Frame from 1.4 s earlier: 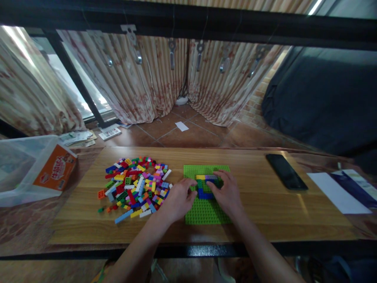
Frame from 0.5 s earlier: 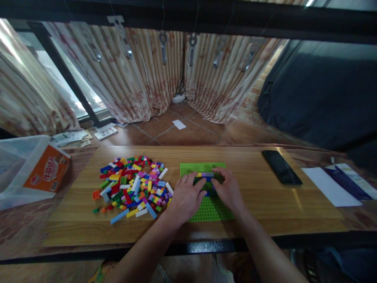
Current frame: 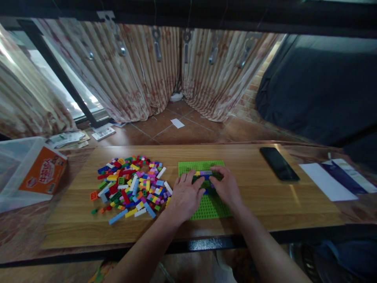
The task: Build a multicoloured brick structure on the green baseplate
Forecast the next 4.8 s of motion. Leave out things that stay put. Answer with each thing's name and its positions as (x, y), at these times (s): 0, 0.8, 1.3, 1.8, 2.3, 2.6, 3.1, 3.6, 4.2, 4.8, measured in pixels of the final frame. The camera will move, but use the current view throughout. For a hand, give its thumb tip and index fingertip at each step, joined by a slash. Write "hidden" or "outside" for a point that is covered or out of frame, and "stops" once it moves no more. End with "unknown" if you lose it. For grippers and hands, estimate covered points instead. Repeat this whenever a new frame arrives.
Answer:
long yellow brick: hidden hidden hidden hidden hidden hidden hidden hidden (138, 167) (197, 179)
left hand: (202, 191)/(204, 179) (203, 189)/(204, 178) (210, 193)/(205, 181) (193, 179)/(193, 169) (105, 175)/(113, 171) (100, 183)/(108, 174) (112, 169)/(116, 158) (122, 173)/(128, 164) (139, 170)/(142, 164) (198, 178)/(199, 178)
right hand: (213, 177)/(210, 170) (211, 175)/(209, 169) (211, 175)/(211, 171) (213, 173)/(214, 170) (214, 174)/(216, 172) (212, 176)/(214, 174) (209, 176)/(211, 175) (210, 175)/(210, 174) (215, 172)/(213, 171) (199, 187)/(197, 180)

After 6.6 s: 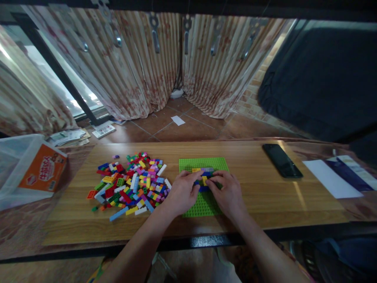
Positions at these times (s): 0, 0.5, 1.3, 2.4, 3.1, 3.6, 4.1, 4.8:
left hand: (197, 186)/(205, 172) (200, 189)/(206, 175) (200, 189)/(204, 175) (202, 194)/(206, 185) (202, 192)/(206, 185) (184, 173)/(185, 161) (153, 160)/(154, 153) (140, 162)/(143, 156)
right hand: (207, 181)/(207, 183) (208, 181)/(207, 185) (209, 180)/(207, 183) (215, 183)/(204, 179) (214, 182)/(204, 179) (222, 171)/(216, 170) (183, 199)/(178, 196) (173, 201)/(165, 196)

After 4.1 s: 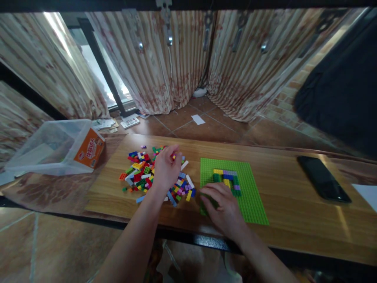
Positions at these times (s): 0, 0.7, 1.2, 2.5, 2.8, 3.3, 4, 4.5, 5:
light blue brick: hidden hidden hidden (223, 182) (235, 179) (233, 182) (232, 183) (231, 183) hidden
left hand: (179, 153)/(181, 147) (167, 154)/(171, 149) (176, 177)/(185, 176) (220, 184)/(227, 178) (219, 183)/(227, 175) (217, 186)/(224, 179) (216, 187)/(223, 180) (226, 196)/(231, 183) (227, 197)/(232, 184)
right hand: (204, 196)/(199, 192) (193, 196)/(187, 189) (197, 196)/(191, 189) (224, 188)/(222, 183) (237, 184)/(234, 175) (232, 184)/(231, 178) (239, 181)/(237, 178) (236, 181)/(236, 180) (235, 181)/(234, 179)

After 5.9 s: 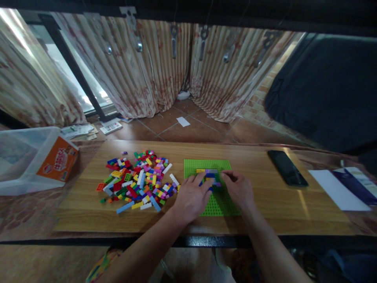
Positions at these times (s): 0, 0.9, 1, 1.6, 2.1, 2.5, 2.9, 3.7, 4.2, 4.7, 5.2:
small green brick: hidden hidden hidden hidden hidden (164, 211) (195, 190) (214, 186) stops
left hand: (210, 191)/(213, 181) (163, 159)/(166, 155) (162, 159)/(165, 154) (164, 161)/(167, 157) (164, 161)/(167, 157) (164, 161)/(168, 157) (165, 162)/(169, 158) (169, 163)/(173, 160) stops
right hand: (222, 174)/(221, 174) (179, 200)/(174, 200) (175, 204)/(170, 203) (165, 206)/(160, 203) (166, 211)/(161, 207) (169, 213)/(164, 212) (197, 193)/(192, 188) (215, 186)/(212, 185) (216, 185)/(212, 185) (216, 185)/(214, 186) (217, 183)/(217, 184)

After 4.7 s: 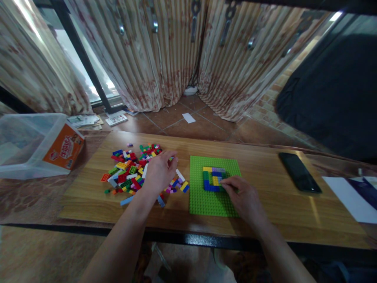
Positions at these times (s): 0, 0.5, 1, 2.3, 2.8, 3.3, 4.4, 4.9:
left hand: (176, 158)/(179, 156) (175, 158)/(178, 156) (177, 160)/(179, 157) (120, 161)/(129, 154) (103, 158)/(110, 149) (103, 162)/(107, 156) (120, 163)/(125, 157) (123, 161)/(124, 158)
right hand: (224, 184)/(220, 185) (224, 183)/(223, 183) (224, 182)/(222, 183) (225, 181)/(225, 179) (223, 183)/(223, 181) (221, 183)/(220, 181) (219, 180)/(217, 181) (224, 179)/(221, 180)

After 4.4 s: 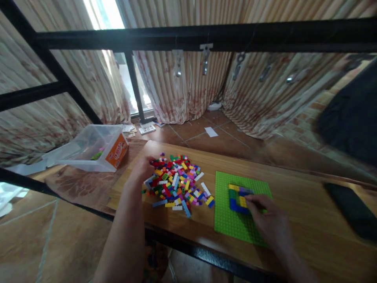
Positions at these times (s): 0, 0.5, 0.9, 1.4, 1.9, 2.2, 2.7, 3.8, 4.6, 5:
left hand: (155, 168)/(158, 163) (158, 166)/(158, 164) (160, 165)/(158, 165) (162, 168)/(160, 166) (161, 164)/(161, 165) (165, 165)/(166, 165) (165, 179)/(169, 175) (157, 176)/(159, 171) (234, 198)/(238, 192) (240, 201)/(240, 197)
right hand: (249, 201)/(246, 201) (255, 200)/(251, 201) (257, 201)/(253, 200) (257, 201)/(252, 200) (255, 202)/(253, 202) (254, 203)/(253, 202) (252, 203)/(251, 203) (250, 203)/(249, 202) (251, 199)/(248, 195) (244, 205)/(241, 194)

